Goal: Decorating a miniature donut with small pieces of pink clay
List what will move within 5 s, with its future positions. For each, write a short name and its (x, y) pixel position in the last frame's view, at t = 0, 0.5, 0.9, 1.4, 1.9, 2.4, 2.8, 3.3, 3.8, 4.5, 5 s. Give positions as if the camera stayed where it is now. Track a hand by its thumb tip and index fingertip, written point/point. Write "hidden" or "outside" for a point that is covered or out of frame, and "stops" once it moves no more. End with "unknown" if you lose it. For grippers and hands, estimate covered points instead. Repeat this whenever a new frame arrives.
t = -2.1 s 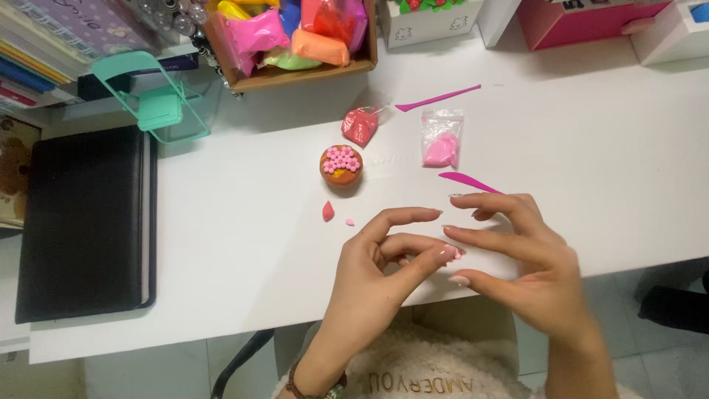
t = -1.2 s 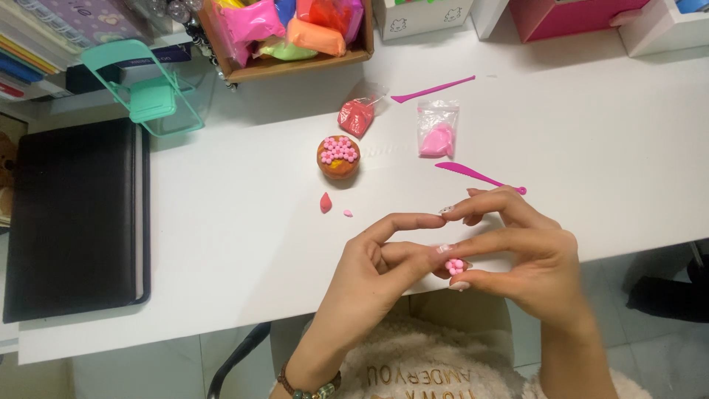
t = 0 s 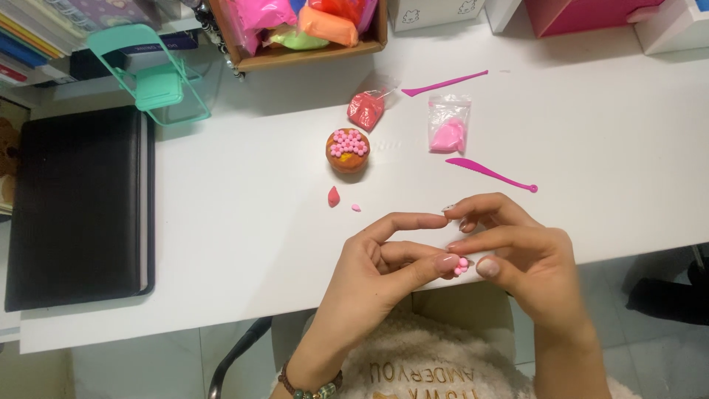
pink clay flower: (461, 265) (460, 262) (455, 258) (455, 263) (434, 215) (392, 203) (375, 211) (380, 204) (395, 198) (412, 192) (412, 192)
magenta clay knife with ball tip: (492, 174) (492, 174) (492, 174) (492, 174) (492, 174) (492, 174) (492, 174) (492, 174) (492, 174) (473, 164) (463, 216)
left hand: (452, 261)/(449, 224) (453, 258)/(448, 225) (446, 247)/(447, 223) (445, 252)/(445, 226) (393, 234)/(401, 216) (372, 234)/(377, 213) (370, 235)/(372, 215) (366, 235)/(369, 214) (367, 234)/(372, 214) (401, 221)/(396, 197) (411, 219)/(402, 184)
right hand: (479, 262)/(455, 251) (462, 251)/(449, 250) (476, 244)/(444, 249) (451, 275)/(450, 251) (434, 223)/(439, 204) (388, 205)/(401, 197) (386, 224)/(384, 211) (384, 213)/(386, 195) (396, 202)/(401, 194) (492, 183)/(488, 167) (455, 219)/(451, 210)

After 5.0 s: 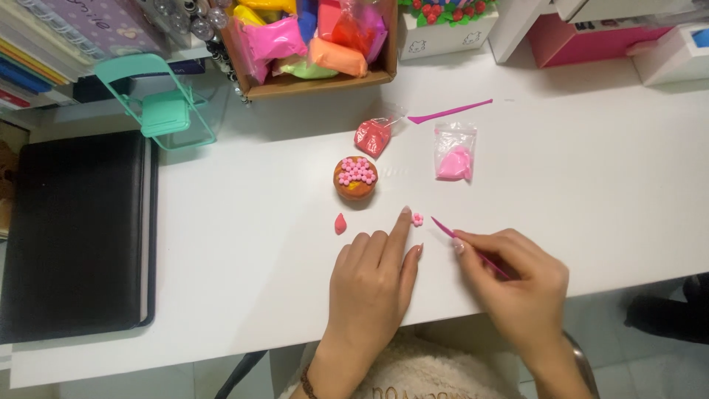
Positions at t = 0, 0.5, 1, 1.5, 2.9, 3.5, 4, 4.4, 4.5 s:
magenta clay knife with ball tip: (474, 250) (467, 247) (465, 247) (466, 248) (441, 219) (441, 219) (462, 247) (440, 229) (444, 218)
right hand: (461, 246)/(456, 237) (454, 243)/(449, 234) (451, 243)/(448, 234) (453, 241)/(450, 234) (459, 227)/(454, 213) (463, 226)/(452, 214) (451, 244)/(446, 239) (457, 241)/(453, 229) (462, 228)/(459, 215)

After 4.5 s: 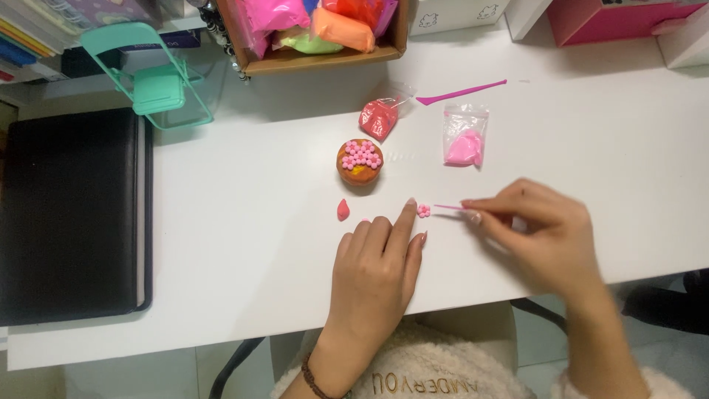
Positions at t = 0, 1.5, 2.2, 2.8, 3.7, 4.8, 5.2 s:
magenta clay knife with ball tip: (455, 207) (447, 205) (476, 237) (452, 204) (451, 204) (460, 210) (450, 206)
right hand: (469, 217)/(467, 203) (468, 207)/(454, 195) (462, 234)/(456, 225) (471, 207)/(460, 193) (468, 209)/(458, 197) (480, 218)/(469, 200) (470, 209)/(454, 197)

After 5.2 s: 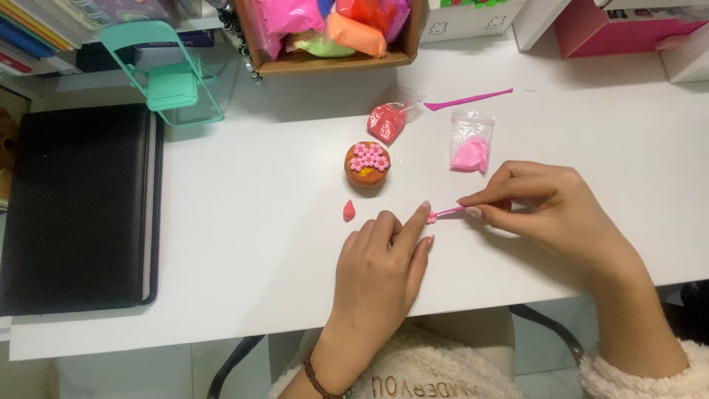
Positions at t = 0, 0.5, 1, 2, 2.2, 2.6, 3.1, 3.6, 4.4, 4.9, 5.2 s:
pink clay flower: (431, 218) (431, 218) (431, 218) (417, 198) (389, 182) (376, 177) (376, 175) (373, 176) (374, 177) (375, 176) (363, 157)
magenta clay knife with ball tip: (455, 209) (455, 209) (455, 211) (447, 201) (418, 188) (400, 179) (399, 178) (395, 178) (395, 176) (393, 175) (406, 176)
left hand: (425, 239)/(426, 207) (424, 237)/(426, 207) (424, 237)/(426, 208) (384, 227)/(338, 183) (382, 205)/(331, 132) (376, 190)/(342, 127) (373, 178)/(343, 133) (375, 180)/(346, 136) (375, 184)/(349, 140) (373, 178)/(351, 138) (363, 174)/(367, 152)
right hand: (476, 213)/(460, 201) (474, 213)/(459, 200) (474, 214)/(461, 202) (465, 207)/(460, 195) (438, 197)/(432, 186) (423, 194)/(421, 179) (428, 187)/(416, 180) (423, 188)/(412, 180) (422, 188)/(412, 179) (424, 182)/(412, 177) (436, 184)/(426, 178)

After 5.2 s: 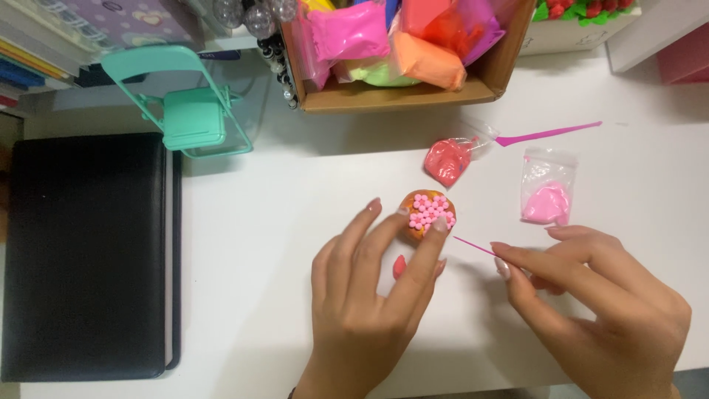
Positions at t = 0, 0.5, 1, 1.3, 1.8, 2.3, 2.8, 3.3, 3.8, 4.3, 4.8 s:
magenta clay knife with ball tip: (484, 250) (540, 275) (559, 297) (572, 306) (572, 300) (568, 306) (608, 378) stops
red teardrop clay piece: (399, 267) (399, 267) (399, 267) (399, 267) (399, 267) (403, 277) (503, 397) outside outside (435, 353) (376, 279)
left hand: (434, 252)/(441, 225) (439, 258)/(448, 233) (441, 248)/(402, 171) (455, 248)/(399, 171) (433, 289)/(373, 237) (409, 292)/(403, 284) outside outside outside (444, 365)/(451, 346) (377, 290)/(381, 272)
right hand: (515, 254)/(505, 248) (558, 276)/(558, 266) (557, 292)/(557, 276) (566, 298)/(562, 282) (564, 290)/(562, 269) (563, 293)/(561, 278) outside/(520, 381) outside outside (520, 326)/(509, 313) (490, 295)/(490, 289)

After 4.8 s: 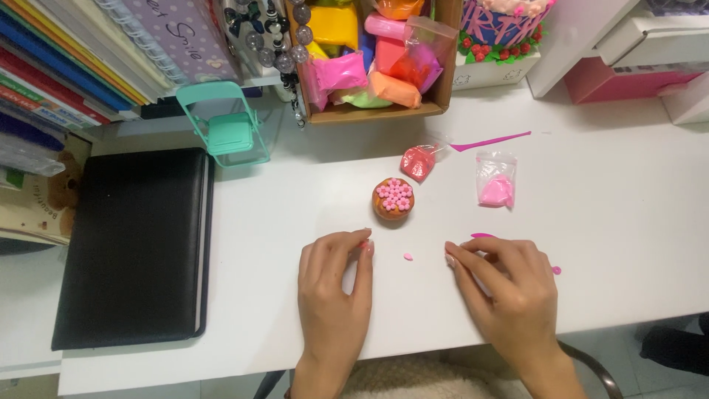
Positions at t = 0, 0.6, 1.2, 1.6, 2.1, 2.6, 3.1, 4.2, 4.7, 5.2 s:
tiny red clay bit: hidden hidden (463, 259) (472, 287) (485, 329) (484, 327) (488, 289) hidden hidden hidden
left hand: (366, 250)/(368, 235) (369, 252)/(369, 235) (373, 253)/(368, 231) (463, 300)/(463, 293) (479, 319)/(482, 328) (478, 317)/(482, 329) (440, 299)/(444, 303) (354, 243)/(349, 230) (364, 248)/(354, 236) (409, 263)/(410, 248)
right hand: (455, 255)/(453, 247) (458, 285)/(453, 265) (483, 268)/(468, 253) (474, 307)/(473, 286) (481, 329)/(488, 315) (487, 326)/(494, 320) (501, 283)/(504, 273) (452, 294)/(446, 265) (458, 299)/(451, 262) (462, 309)/(454, 264)

